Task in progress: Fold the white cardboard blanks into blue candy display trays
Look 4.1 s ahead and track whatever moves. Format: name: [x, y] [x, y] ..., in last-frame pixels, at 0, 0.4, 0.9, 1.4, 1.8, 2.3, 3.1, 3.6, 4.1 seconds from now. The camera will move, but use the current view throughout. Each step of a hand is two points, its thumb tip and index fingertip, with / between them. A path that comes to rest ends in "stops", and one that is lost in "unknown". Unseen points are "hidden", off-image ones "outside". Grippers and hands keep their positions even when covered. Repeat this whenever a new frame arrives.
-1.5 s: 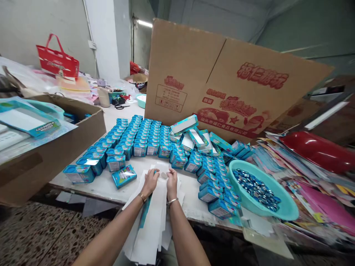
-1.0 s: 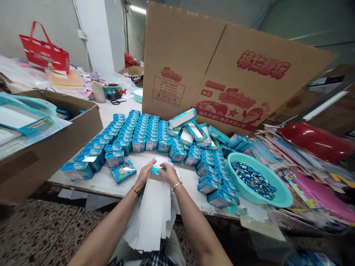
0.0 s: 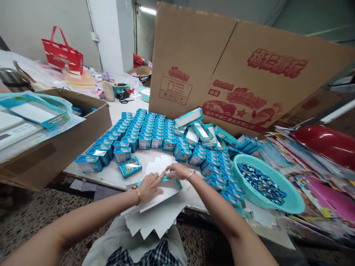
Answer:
white and blue cardboard tray blank: [157, 194] [155, 192] [158, 196] [162, 184] [162, 199] [159, 200] [159, 186] [156, 189] [187, 127]
left hand: [159, 187]/[165, 173] [152, 183]/[152, 181] [153, 182]/[156, 184] [161, 171]/[156, 158] [165, 174]/[162, 164] [164, 174]/[162, 165] [158, 181]/[164, 170] [148, 178]/[150, 180] [154, 150]/[143, 131]
right hand: [169, 174]/[169, 171] [170, 181]/[168, 179] [165, 185]/[161, 182] [170, 175]/[174, 160] [170, 166]/[169, 170] [168, 172]/[168, 172] [174, 172]/[175, 174] [165, 175]/[165, 176] [197, 136]/[199, 135]

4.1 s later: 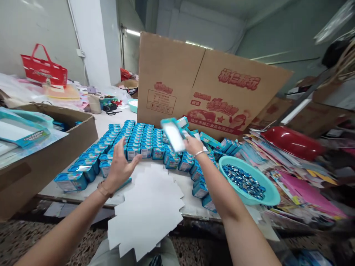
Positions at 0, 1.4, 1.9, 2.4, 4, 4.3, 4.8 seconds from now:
white and blue cardboard tray blank: [147, 209] [155, 194] [156, 183] [157, 175] [142, 205] [145, 203] [145, 202]
left hand: [141, 159]/[130, 142] [143, 175]/[147, 172] unknown
right hand: [183, 143]/[185, 142] [175, 175]/[172, 167] unknown

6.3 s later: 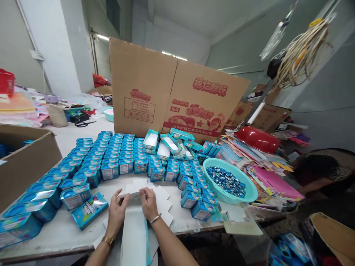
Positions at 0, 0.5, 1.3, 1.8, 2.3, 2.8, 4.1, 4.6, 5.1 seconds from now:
white and blue cardboard tray blank: [134, 231] [128, 236] [126, 233] [129, 230] [143, 191] [176, 136] stops
white and blue cardboard tray blank: hidden hidden [137, 259] [137, 259] [137, 259] [137, 259] [131, 219] [129, 227] [119, 237]
left hand: [129, 195]/[125, 189] [133, 195]/[134, 191] [130, 219]/[130, 213] [111, 224]/[117, 225] [104, 211]/[95, 193] [136, 234]/[131, 207] [120, 203]/[122, 194] [114, 221]/[112, 230] [116, 202]/[120, 192]
right hand: [142, 191]/[140, 194] [137, 204]/[136, 202] [138, 213]/[140, 205] [139, 210]/[138, 211] [156, 183]/[157, 181] [167, 222]/[173, 210] [165, 182]/[164, 177] [159, 182]/[159, 180] [153, 184]/[153, 178]

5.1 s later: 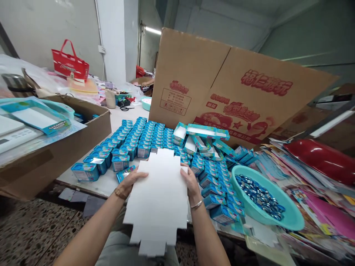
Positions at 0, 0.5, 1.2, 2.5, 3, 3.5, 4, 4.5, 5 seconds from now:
white and blue cardboard tray blank: [158, 199] [158, 213] [156, 215] [156, 210] [156, 207] [160, 196] [162, 216] [162, 215] [155, 209]
left hand: [149, 175]/[152, 168] [156, 174]/[158, 174] [156, 168]/[157, 166] [152, 196]/[160, 190] [143, 194]/[148, 195] [146, 180]/[135, 161] [161, 192]/[158, 181] [160, 190]/[159, 177] [159, 194]/[159, 180]
right hand: [182, 171]/[180, 165] [174, 176]/[172, 176] [160, 180]/[159, 177] [176, 185]/[178, 186] [168, 192]/[168, 191] [165, 185]/[160, 165] [165, 180]/[165, 182] [168, 180]/[165, 184] [166, 186]/[164, 184]

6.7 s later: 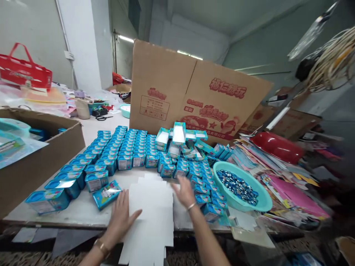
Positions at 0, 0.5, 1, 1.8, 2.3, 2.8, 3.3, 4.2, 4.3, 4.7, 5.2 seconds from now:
white and blue cardboard tray blank: [149, 219] [150, 217] [145, 227] [143, 232] [144, 232] [136, 227] [142, 228] [141, 222] [141, 222] [155, 205] [148, 224]
left hand: [139, 205]/[131, 189] [135, 201]/[124, 185] [126, 186]/[135, 177] [145, 177]/[148, 178] [145, 178]/[147, 175] [137, 206]/[144, 196] [140, 209]/[150, 196] [135, 209]/[137, 212] [136, 209]/[138, 211] [136, 194]/[122, 179] [142, 198]/[147, 187]
right hand: [174, 181]/[177, 173] [169, 193]/[170, 185] [168, 192]/[169, 187] [160, 179]/[159, 178] [148, 190]/[146, 185] [160, 194]/[160, 194] [164, 195]/[167, 196] [156, 204]/[154, 203] [151, 206]/[151, 203] [160, 191]/[157, 173] [153, 185]/[152, 190]

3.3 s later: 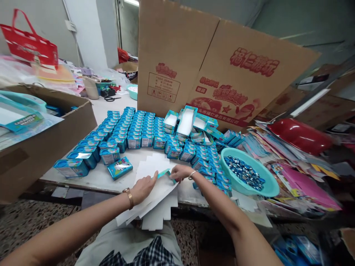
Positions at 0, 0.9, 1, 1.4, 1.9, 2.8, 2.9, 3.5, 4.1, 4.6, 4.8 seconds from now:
white and blue cardboard tray blank: [150, 197] [149, 193] [149, 192] [162, 180] [156, 194] [151, 197] [145, 198] [150, 187] [148, 189] [147, 183] [147, 133]
left hand: [148, 182]/[157, 172] [144, 182]/[146, 185] [144, 182]/[147, 183] [145, 169]/[132, 155] [150, 173]/[154, 164] [148, 170]/[149, 164] [149, 169]/[148, 164] [143, 181]/[152, 171] [139, 181]/[141, 182] [136, 173]/[141, 171] [137, 134]/[136, 134]
right hand: [171, 173]/[173, 174] [162, 179]/[161, 178] [158, 181]/[158, 179] [166, 169]/[164, 152] [160, 163]/[159, 168] [154, 173]/[154, 171] [155, 173]/[153, 171] [163, 170]/[163, 168] [155, 176]/[155, 176] [160, 171]/[160, 166] [181, 161]/[179, 160]

